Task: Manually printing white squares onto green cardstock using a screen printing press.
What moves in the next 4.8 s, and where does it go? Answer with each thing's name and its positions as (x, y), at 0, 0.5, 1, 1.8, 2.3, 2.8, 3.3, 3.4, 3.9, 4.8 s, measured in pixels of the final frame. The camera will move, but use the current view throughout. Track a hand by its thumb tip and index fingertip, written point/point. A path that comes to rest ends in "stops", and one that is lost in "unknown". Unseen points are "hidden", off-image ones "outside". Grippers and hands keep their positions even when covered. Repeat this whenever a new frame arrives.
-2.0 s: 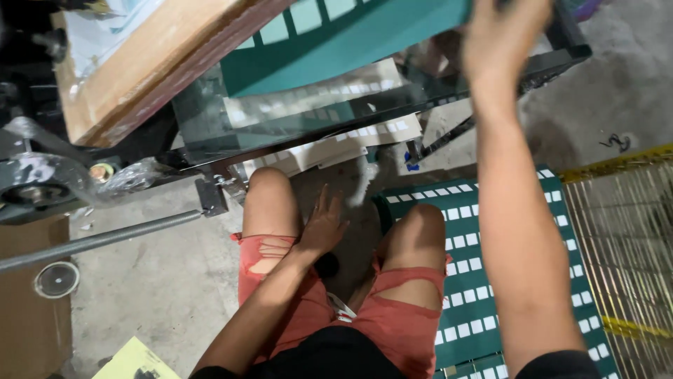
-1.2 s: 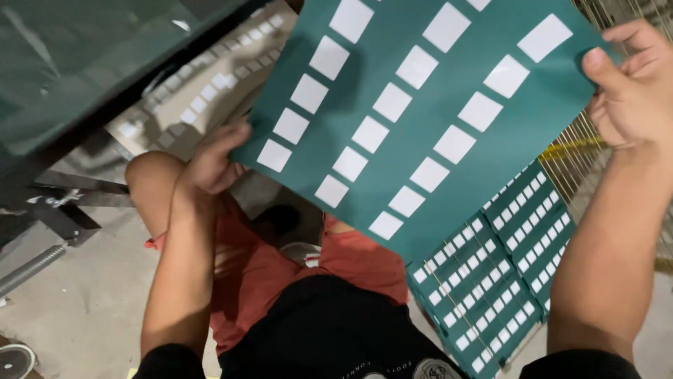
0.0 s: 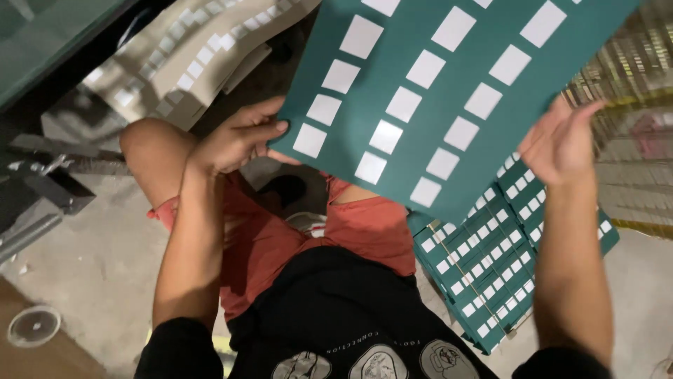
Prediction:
green cardstock sheet with white squares: (436, 79) (432, 92) (429, 87) (439, 97) (462, 129) (499, 220) (463, 241) (461, 239) (456, 233) (486, 233)
left hand: (287, 125)/(307, 104) (298, 123)/(318, 102) (296, 128)/(313, 102) (309, 125)/(324, 102) (339, 134)/(356, 103) (244, 94)/(257, 65) (226, 128)/(241, 120) (224, 133)/(240, 123) (224, 138)/(238, 130) (232, 138)/(246, 129)
right hand: (610, 97)/(538, 72) (511, 142)/(514, 106) (502, 135)/(504, 112) (498, 153)/(498, 140) (514, 173)/(515, 157) (518, 262)/(520, 254) (475, 283)/(478, 282) (475, 278)/(477, 279) (475, 271)/(477, 274) (458, 234)/(478, 236)

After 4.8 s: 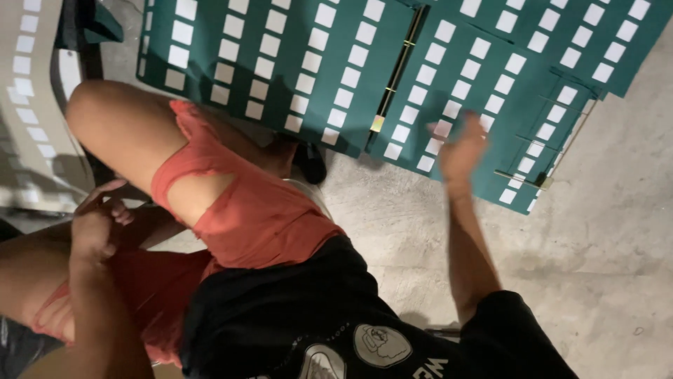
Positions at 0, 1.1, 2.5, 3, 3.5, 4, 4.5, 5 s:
left hand: (115, 205)/(122, 185) (122, 207)/(131, 179) (130, 213)/(135, 184) (134, 212)/(140, 187) (136, 203)/(144, 184) (131, 194)/(141, 180) (84, 228)/(59, 213) (140, 205)/(97, 191)
right hand: (435, 128)/(463, 114) (341, 155)/(354, 107) (334, 162)/(359, 103) (339, 163)/(359, 104) (457, 133)/(497, 121) (513, 158)/(520, 161) (100, 210)/(63, 174) (137, 192)/(94, 171)

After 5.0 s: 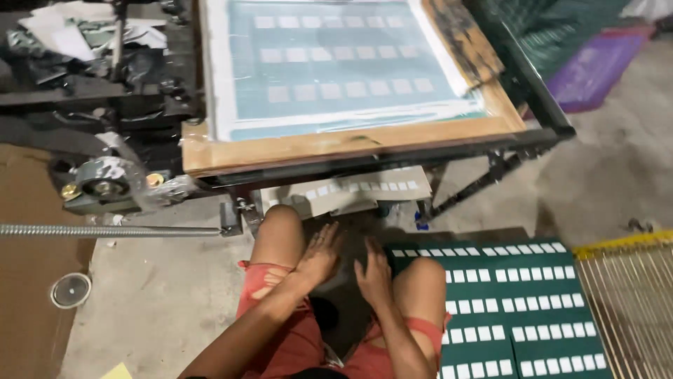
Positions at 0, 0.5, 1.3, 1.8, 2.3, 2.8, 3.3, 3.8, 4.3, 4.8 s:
left hand: (337, 257)/(342, 230) (339, 271)/(343, 242) (345, 275)/(344, 245) (343, 271)/(346, 245) (341, 266)/(347, 244) (347, 268)/(353, 242) (347, 271)/(348, 241) stops
right hand: (356, 260)/(367, 236) (354, 257)/(366, 235) (356, 258)/(369, 239) (353, 261)/(365, 241) (357, 263)/(370, 244) (359, 266)/(372, 249) (361, 265)/(376, 247) (360, 266)/(374, 248) stops

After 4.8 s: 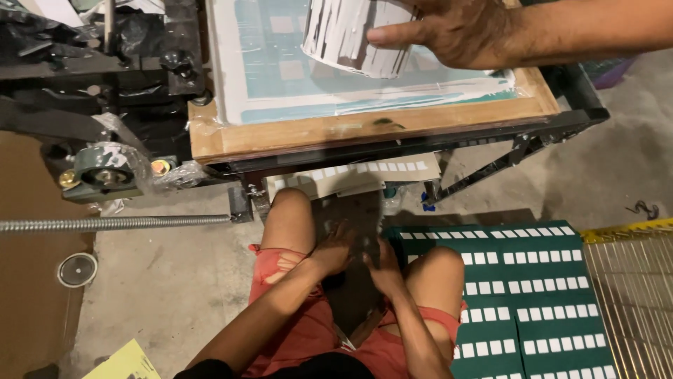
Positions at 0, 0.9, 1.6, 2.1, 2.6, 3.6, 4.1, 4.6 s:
left hand: (353, 259)/(354, 228) (346, 253)/(354, 226) (348, 252)/(354, 224) (351, 252)/(357, 221) (354, 251)/(357, 220) (350, 251)/(353, 222) (349, 252)/(356, 214) (357, 248)/(357, 213)
right hand: (365, 255)/(377, 235) (364, 253)/(376, 233) (361, 248)/(378, 230) (362, 248)/(378, 229) (361, 250)/(377, 230) (361, 249)/(377, 231) (353, 241)/(370, 225) (362, 247)/(376, 230)

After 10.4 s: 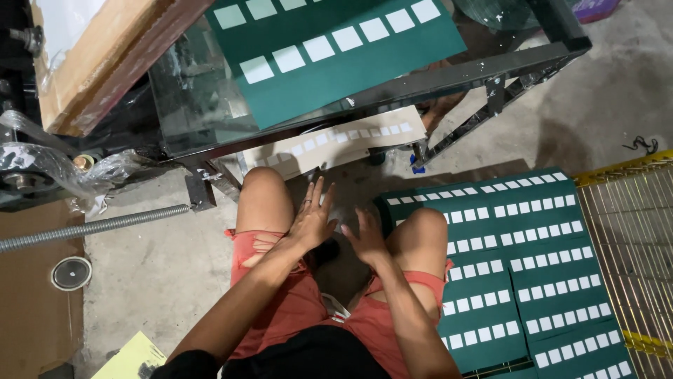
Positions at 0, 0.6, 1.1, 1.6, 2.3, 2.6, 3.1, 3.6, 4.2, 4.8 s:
left hand: (334, 223)/(332, 183) (335, 223)/(332, 183) (334, 224)/(332, 184) (335, 217)/(335, 174) (322, 183)/(304, 131) (319, 181)/(306, 131) (318, 182)/(306, 131) stops
right hand: (344, 228)/(358, 206) (344, 227)/(357, 205) (343, 227)/(357, 207) (351, 206)/(366, 177) (320, 155)/(345, 108) (322, 153)/(345, 109) (320, 158)/(348, 109) (317, 161)/(343, 109) stops

